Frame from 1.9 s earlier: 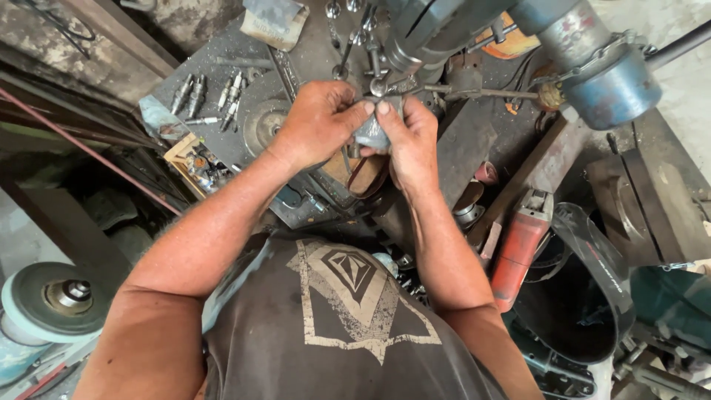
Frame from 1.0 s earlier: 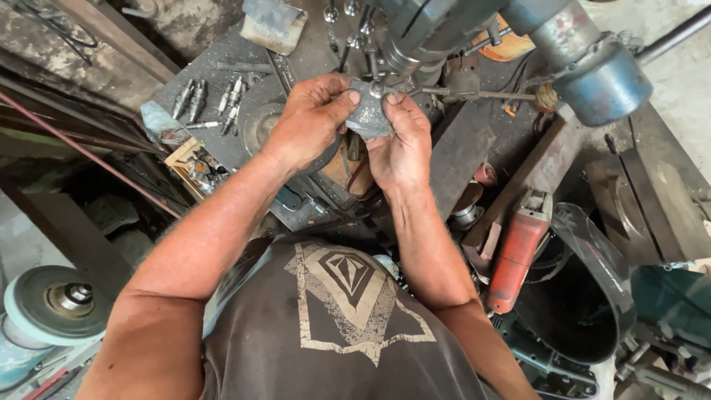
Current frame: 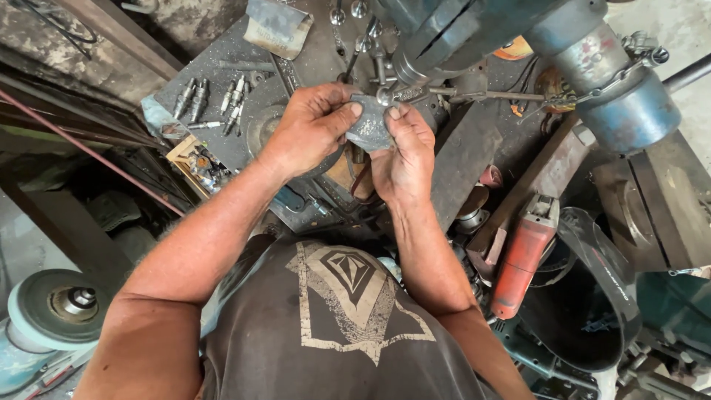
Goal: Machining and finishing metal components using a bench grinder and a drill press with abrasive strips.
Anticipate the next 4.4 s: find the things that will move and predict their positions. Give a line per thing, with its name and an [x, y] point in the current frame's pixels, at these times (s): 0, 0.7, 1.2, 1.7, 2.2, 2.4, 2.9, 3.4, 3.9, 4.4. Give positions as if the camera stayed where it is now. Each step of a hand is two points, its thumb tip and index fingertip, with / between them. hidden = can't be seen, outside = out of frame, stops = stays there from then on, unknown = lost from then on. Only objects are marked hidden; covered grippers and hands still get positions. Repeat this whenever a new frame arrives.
small grey abrasive cloth piece: [371, 124] [373, 122] [380, 118] [385, 118] [386, 117] [388, 117] [384, 139] [396, 120] stops
left hand: [359, 102]/[368, 99] [364, 100]/[371, 100] [365, 97]/[371, 104] [370, 101]/[371, 88] [366, 102]/[375, 101] [367, 104]/[377, 103] [370, 124]/[376, 126] [381, 108]/[375, 129] [383, 107]/[379, 134] [382, 100]/[379, 128]
right hand: [392, 108]/[386, 106] [396, 109]/[389, 103] [404, 100]/[395, 103] [406, 111]/[400, 106] [405, 109]/[399, 109] [404, 107]/[399, 108] [400, 123]/[396, 128] [397, 94]/[396, 100] [402, 97]/[402, 104] [408, 101]/[404, 99]

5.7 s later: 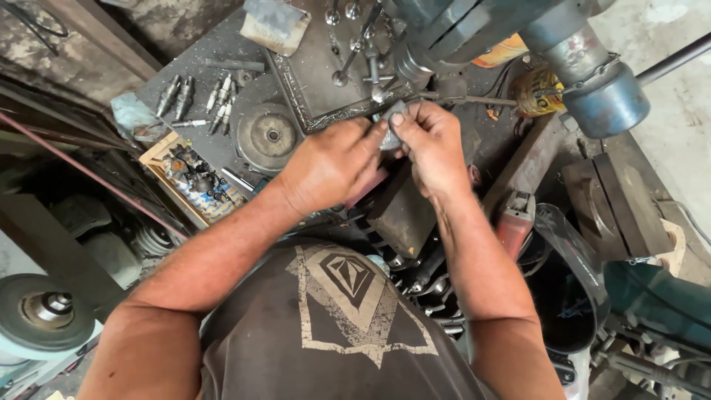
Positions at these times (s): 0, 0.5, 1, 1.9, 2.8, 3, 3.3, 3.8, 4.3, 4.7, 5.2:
small grey abrasive cloth piece: [390, 127] [396, 116] [400, 117] [397, 113] [395, 111] [396, 111] [398, 114] [409, 164] [367, 154] stops
left hand: [379, 155]/[382, 126] [384, 115]/[377, 132] [388, 113]/[393, 128] [385, 107]/[382, 124] [384, 104]/[382, 121] [384, 107]/[384, 126] [385, 108]/[391, 121] [395, 175]/[381, 183] [318, 110]/[303, 99] [336, 107]/[330, 94] [409, 92]/[383, 39]
right hand: [394, 112]/[396, 121] [390, 95]/[395, 99] [396, 98]/[396, 87] [392, 84]/[397, 98] [395, 82]/[395, 97] [395, 87]/[394, 86] [396, 90]/[396, 93] [407, 146]/[408, 147] [397, 143]/[401, 148] outside [600, 23]/outside

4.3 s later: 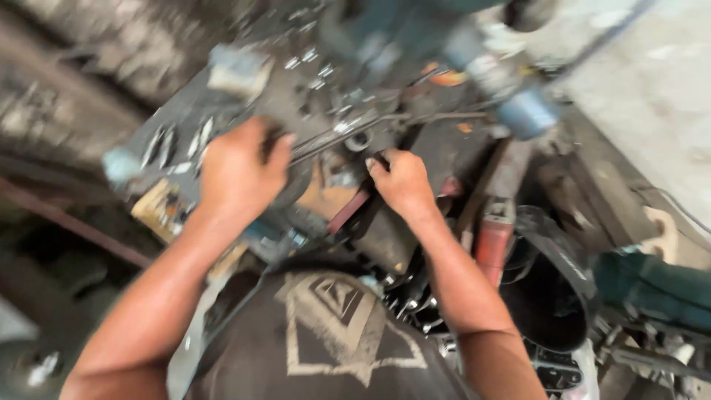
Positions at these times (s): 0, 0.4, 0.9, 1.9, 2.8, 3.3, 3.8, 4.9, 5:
steel T-handle chuck key: hidden hidden hidden hidden [415, 119] hidden hidden [390, 130] [394, 130]
left hand: [288, 141]/[274, 133] [303, 136]/[297, 126] [355, 117]/[331, 73] [408, 100]/[385, 65] [361, 103]/[348, 97] unknown
right hand: [373, 162]/[378, 166] [542, 14]/outside [523, 37]/[518, 15] [355, 114]/[359, 133] [415, 121]/[407, 110] [380, 153]/[385, 151] [367, 155]/[367, 155] [401, 141]/[402, 142] [400, 141]/[401, 143]

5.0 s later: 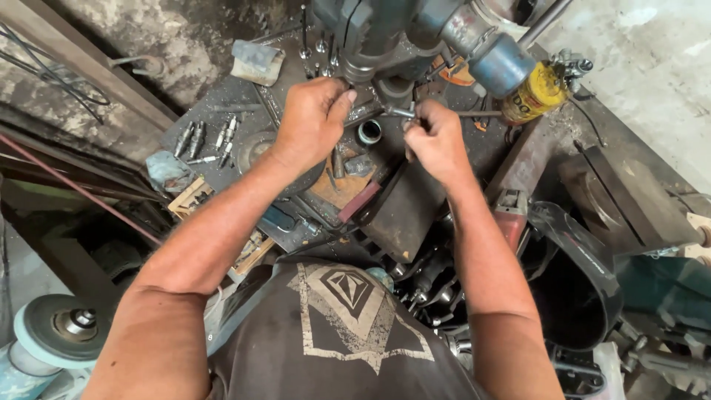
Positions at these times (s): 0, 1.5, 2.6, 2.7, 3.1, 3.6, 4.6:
steel T-handle chuck key: [402, 113] [380, 82] [377, 108] [372, 104] [350, 100] [347, 98] [357, 98]
steel engine valve: hidden hidden [316, 101] [316, 101] [316, 101] [314, 108] [348, 117]
left hand: [350, 97]/[347, 111] [362, 93]/[357, 82] [300, 53]/[291, 57] [301, 57]/[290, 66] [281, 78]/[280, 66] [314, 89]/[312, 85] [349, 112]/[349, 106]
right hand: [410, 127]/[411, 130] [400, 78]/[399, 63] [378, 110]/[377, 100] [372, 106]/[370, 96] [358, 106]/[356, 89] [357, 106]/[359, 87] [346, 131]/[350, 121]

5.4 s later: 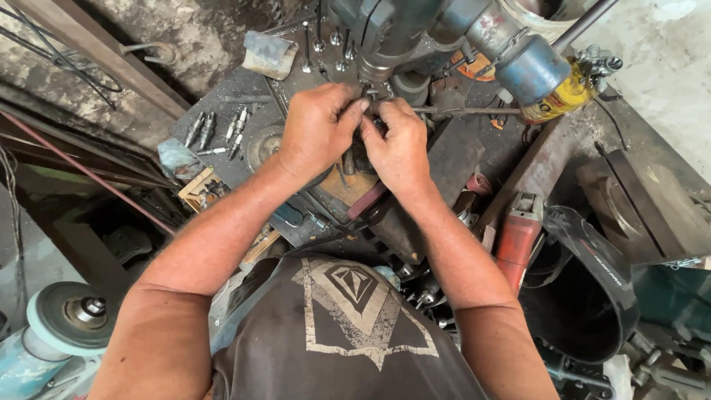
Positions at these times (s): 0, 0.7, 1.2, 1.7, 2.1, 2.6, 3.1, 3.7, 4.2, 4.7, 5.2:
left hand: [362, 102]/[361, 100] [361, 103]/[363, 97] [365, 99]/[364, 95] [365, 98]/[365, 96] [355, 90]/[358, 56] [387, 74]/[377, 48] [400, 75]/[349, 41] [404, 67]/[375, 41] unknown
right hand: [362, 115]/[366, 115] [362, 118]/[370, 125] [361, 120]/[370, 131] [363, 114]/[370, 120] [362, 92]/[366, 93] [371, 98]/[371, 94] [497, 39]/[524, 22] outside [481, 113]/[495, 79] [379, 185]/[389, 180] [372, 205]/[368, 181]

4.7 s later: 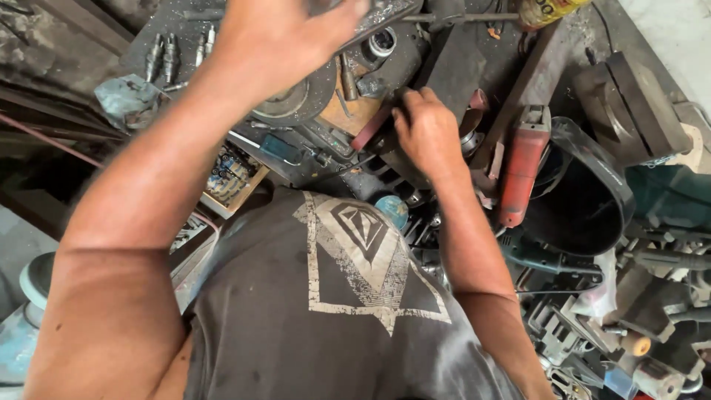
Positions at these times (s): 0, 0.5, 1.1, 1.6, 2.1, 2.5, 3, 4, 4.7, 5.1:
round grey grinding disc: [280, 94] [280, 94] [280, 81] [326, 129] [414, 50] [406, 48] [405, 43] [396, 53] [390, 46] [387, 54]
right hand: [398, 111]/[408, 105] [384, 135]/[377, 109] [350, 125]/[360, 112] [339, 130]/[340, 106] [429, 46]/[440, 43] [420, 44]/[432, 45] [415, 39]/[428, 42] [408, 48]/[418, 49] [404, 38]/[412, 40] [401, 45]/[410, 45]

